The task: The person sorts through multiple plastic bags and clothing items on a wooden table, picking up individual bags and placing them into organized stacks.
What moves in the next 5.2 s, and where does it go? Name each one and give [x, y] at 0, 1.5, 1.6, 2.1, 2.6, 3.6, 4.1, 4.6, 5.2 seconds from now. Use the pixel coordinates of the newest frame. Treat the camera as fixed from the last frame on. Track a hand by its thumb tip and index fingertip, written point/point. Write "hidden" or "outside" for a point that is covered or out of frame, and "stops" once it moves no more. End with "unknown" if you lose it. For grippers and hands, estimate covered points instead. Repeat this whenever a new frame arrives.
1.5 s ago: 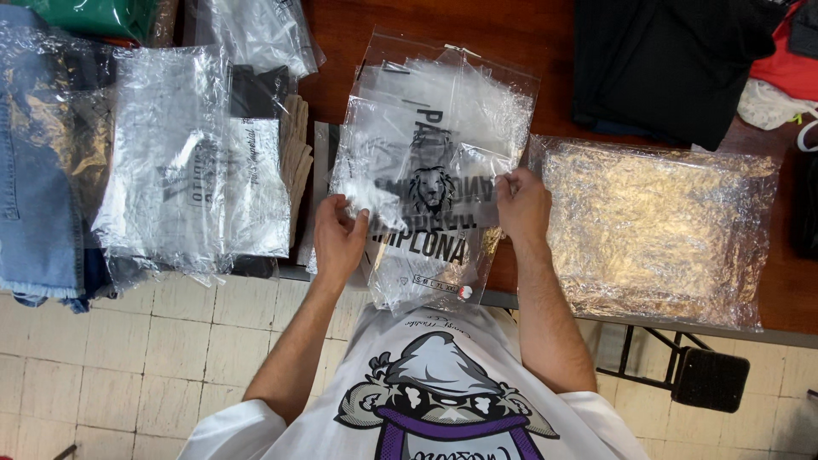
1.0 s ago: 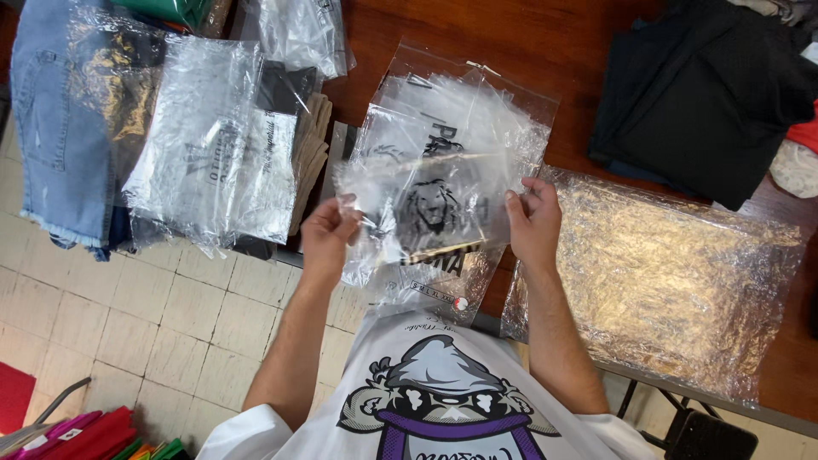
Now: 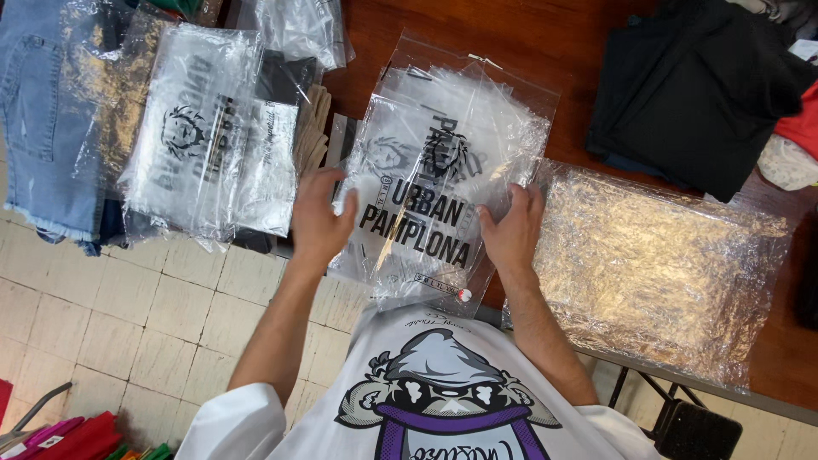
large clear Urban Pamplona bag: [428, 192] [594, 257] [613, 273] [599, 268] [614, 280] [527, 281] [518, 318] [502, 227] [454, 191]
clear Urban Pamplona bag: hidden [417, 198] [417, 198] [408, 184] [381, 143] [399, 207] [412, 231] [421, 217] [421, 217]
left hand: [351, 192]/[346, 177] [353, 190]/[355, 178] [352, 187]/[354, 184] [411, 217]/[398, 188] [346, 157]/[346, 146] [392, 250]/[388, 241] [414, 235]/[420, 187] [409, 125]/[416, 120] [356, 169]/[351, 193]
right hand: [479, 211]/[510, 185] [716, 274]/[769, 259] [754, 281]/[795, 268] [685, 299]/[714, 281] [734, 303]/[749, 293] [669, 316]/[679, 298] [631, 409]/[642, 395] [662, 247]/[664, 251] [508, 293]/[496, 305]

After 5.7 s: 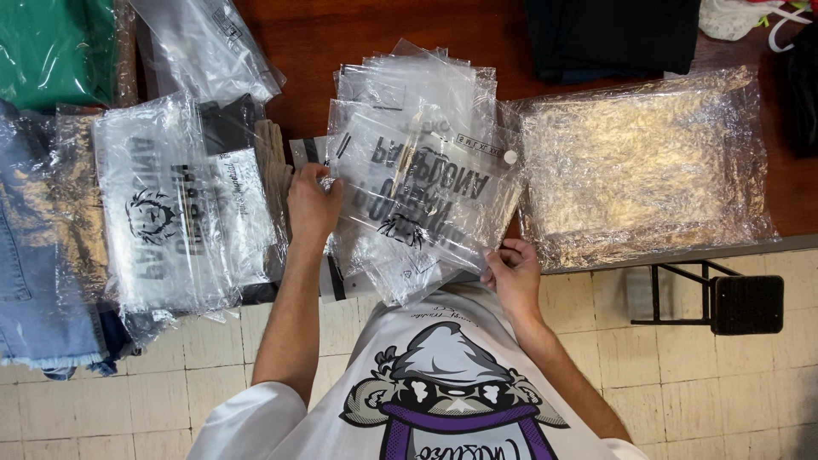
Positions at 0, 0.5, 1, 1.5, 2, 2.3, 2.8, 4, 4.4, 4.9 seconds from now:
large clear Urban Pamplona bag: [428, 185] [428, 185] [424, 196] [426, 211] [428, 239] [453, 258] [438, 251] [560, 78] outside outside
left hand: [338, 184]/[325, 174] [330, 205]/[330, 177] [345, 220]/[332, 190] [328, 230]/[315, 194] [334, 273]/[332, 270] [365, 271]/[361, 258] [355, 233]/[349, 231] [372, 185]/[346, 162] [420, 234]/[386, 179] [419, 238]/[387, 181]
right hand: [487, 251]/[505, 244] [497, 258]/[525, 235] [501, 258]/[504, 240] [495, 292]/[522, 245] [537, 286]/[542, 284] [557, 246]/[550, 250] [514, 261]/[525, 266] [640, 111]/[668, 100] outside outside

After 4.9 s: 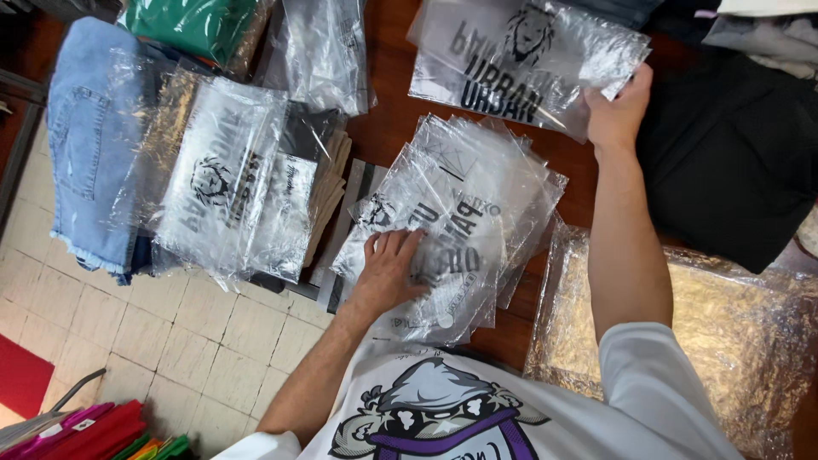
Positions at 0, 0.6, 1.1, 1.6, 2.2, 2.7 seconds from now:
large clear Urban Pamplona bag: [518, 61] [513, 94] stops
clear Genaro plastic bag: hidden [457, 227] [449, 242] [436, 240] [217, 178] [217, 187]
left hand: [426, 294]/[422, 233] [412, 239]/[415, 245] [396, 221]/[393, 245] [368, 263]/[368, 243] [191, 218]/[139, 208] [403, 250]/[381, 209]
right hand: [588, 85]/[620, 61] [533, 249]/[517, 220] [466, 276]/[477, 259] [456, 284]/[471, 270] [449, 262]/[496, 245] [494, 271]/[534, 264]

